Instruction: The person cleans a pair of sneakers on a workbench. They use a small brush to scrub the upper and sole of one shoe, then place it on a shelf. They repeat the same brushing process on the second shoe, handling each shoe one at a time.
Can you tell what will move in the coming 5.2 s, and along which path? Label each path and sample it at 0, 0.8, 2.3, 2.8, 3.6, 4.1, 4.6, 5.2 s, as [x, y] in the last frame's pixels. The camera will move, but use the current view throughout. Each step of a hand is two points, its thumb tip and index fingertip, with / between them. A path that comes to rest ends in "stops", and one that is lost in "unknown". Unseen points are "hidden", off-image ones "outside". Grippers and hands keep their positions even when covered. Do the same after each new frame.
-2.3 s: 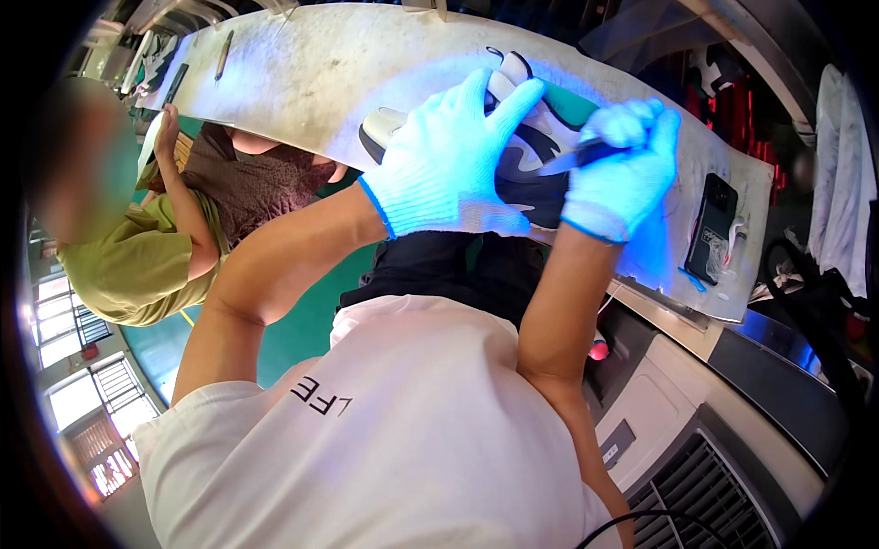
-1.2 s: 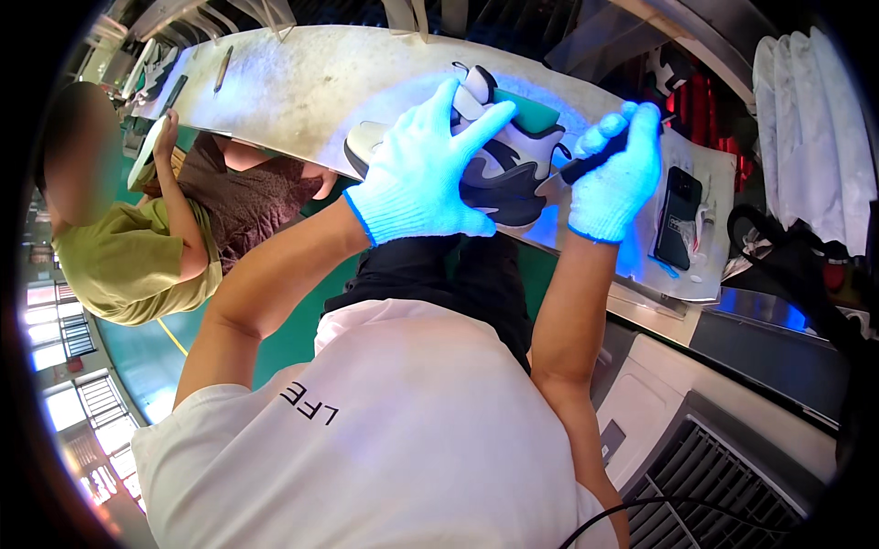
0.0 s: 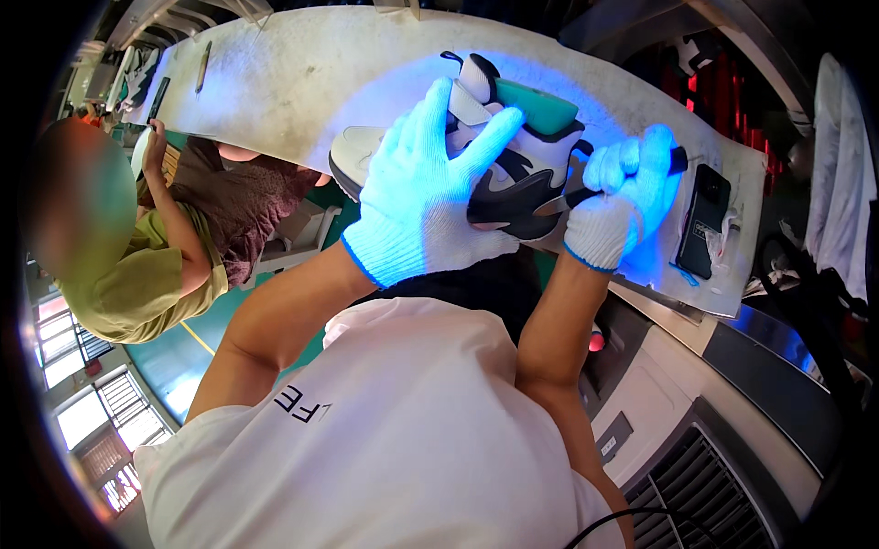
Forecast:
grey and black sneaker on a green last: [474, 162] [474, 169] [453, 202] [438, 229] [434, 225] [449, 208] [491, 100] [487, 93]
black-handled scraper knife: [604, 185] [552, 226] [556, 217] [522, 172] [506, 139] [594, 175] [579, 216] [563, 210]
left hand: [494, 230]/[520, 110] [489, 235]/[466, 81] [438, 232]/[438, 168] [425, 257]/[418, 228] [426, 255]/[412, 225] [455, 230]/[447, 163] [478, 145]/[491, 47] [468, 140]/[485, 50]
right hand: [657, 128]/[637, 159] [604, 175]/[589, 172] [584, 154]/[555, 155] [502, 168]/[502, 183] [478, 117]/[477, 126] [592, 115]/[598, 121] [575, 158]/[576, 159] [550, 161]/[559, 171]

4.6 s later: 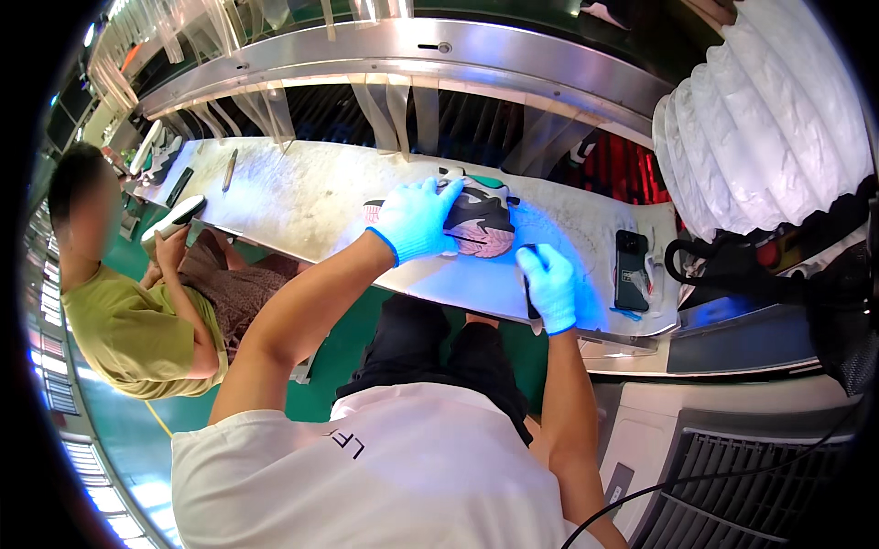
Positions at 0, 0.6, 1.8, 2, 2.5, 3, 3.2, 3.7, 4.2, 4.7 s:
grey and black sneaker on a green last: [460, 217] [457, 212] outside hidden outside hidden hidden hidden hidden hidden
black-handled scraper knife: [530, 291] [518, 291] [557, 276] stops
left hand: [453, 252]/[458, 181] [447, 247]/[454, 184] [399, 237]/[388, 222] [405, 235]/[395, 223] [402, 223]/[396, 200] [569, 7]/outside [566, 27]/[606, 27] [525, 58]/[550, 42] [535, 137]/[536, 119] [500, 105]/[497, 85]
right hand: [522, 252]/[523, 255] [505, 258]/[513, 267] outside unknown

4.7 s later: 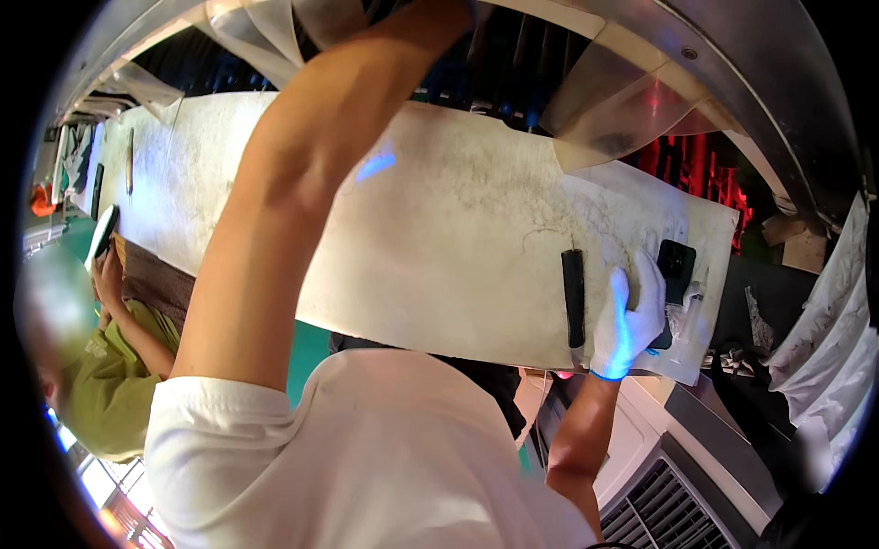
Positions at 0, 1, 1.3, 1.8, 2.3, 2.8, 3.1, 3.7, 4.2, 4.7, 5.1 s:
white sneaker upper on a green last: hidden hidden hidden hidden hidden hidden [638, 138] [372, 261] [393, 231] [415, 333] [415, 333]
left hand: outside [733, 199]/[729, 185] [738, 200]/[732, 189] [722, 205]/[717, 196] [716, 209]/[713, 204] [714, 159]/[711, 158] [648, 138]/[637, 142] [346, 357]/[341, 331] [424, 321]/[414, 310] [726, 113]/[765, 28] [818, 77]/[807, 67]
right hand: [621, 272]/[640, 254] [606, 269]/[625, 251] [609, 277]/[622, 259] [607, 274]/[622, 257] [607, 279]/[620, 262] [611, 268]/[623, 255] [610, 256]/[623, 244] [605, 250]/[622, 233] [597, 246]/[615, 234] [584, 243]/[597, 234] [578, 240]/[591, 235]

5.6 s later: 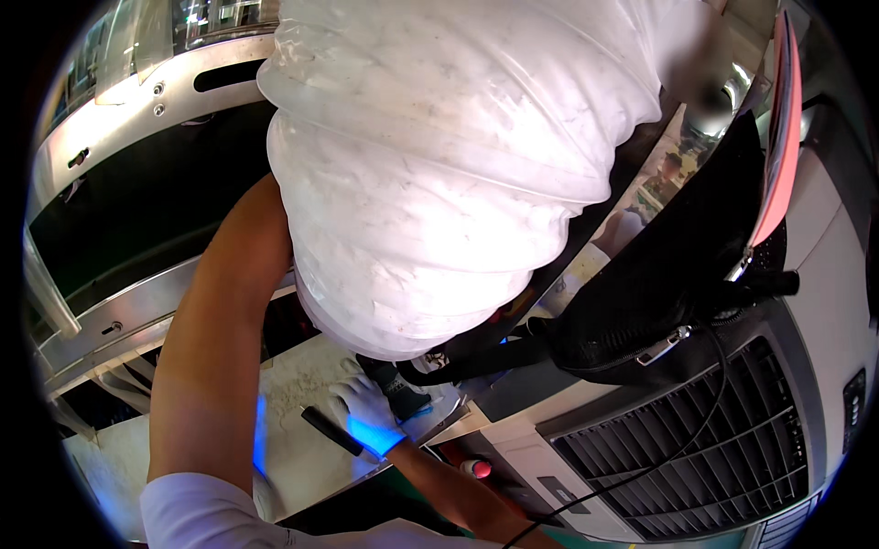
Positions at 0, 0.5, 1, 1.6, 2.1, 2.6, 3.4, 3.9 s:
white sneaker upper on a green last: [265, 487] [265, 487] [265, 487] [229, 464] [249, 497] [255, 501] [256, 526] outside
black shoe sole with pink tread: hidden [275, 200] [274, 417] [292, 437] [306, 451] [308, 452] [339, 546] outside
left hand: [372, 145]/[365, 144] [263, 217]/[258, 195] [316, 492]/[320, 472] [258, 473]/[209, 444] [286, 517]/[237, 486] outside/[277, 534] [293, 532]/[255, 520] outside
right hand: [334, 399]/[336, 390] [331, 396]/[336, 383] [332, 404]/[331, 384] [327, 497]/[319, 480] [341, 502]/[336, 479] [344, 514]/[348, 479] [342, 533]/[332, 502] outside/[336, 547]

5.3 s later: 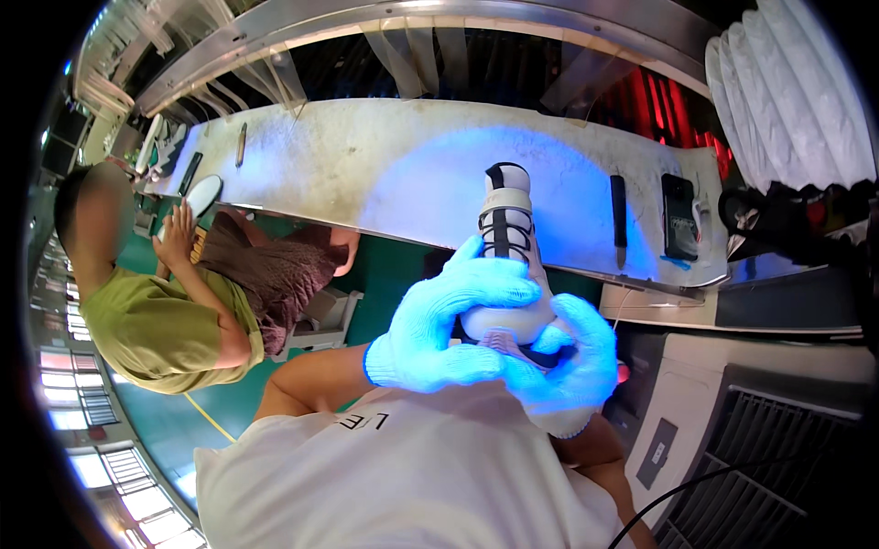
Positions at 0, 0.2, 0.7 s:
black shoe sole with pink tread: [519, 354] [518, 354] [509, 335]
left hand: [503, 366]/[520, 296] [479, 351]/[502, 299] [494, 354]/[512, 283]
right hand: [494, 349]/[542, 302] [471, 350]/[513, 295] [471, 337]/[528, 272]

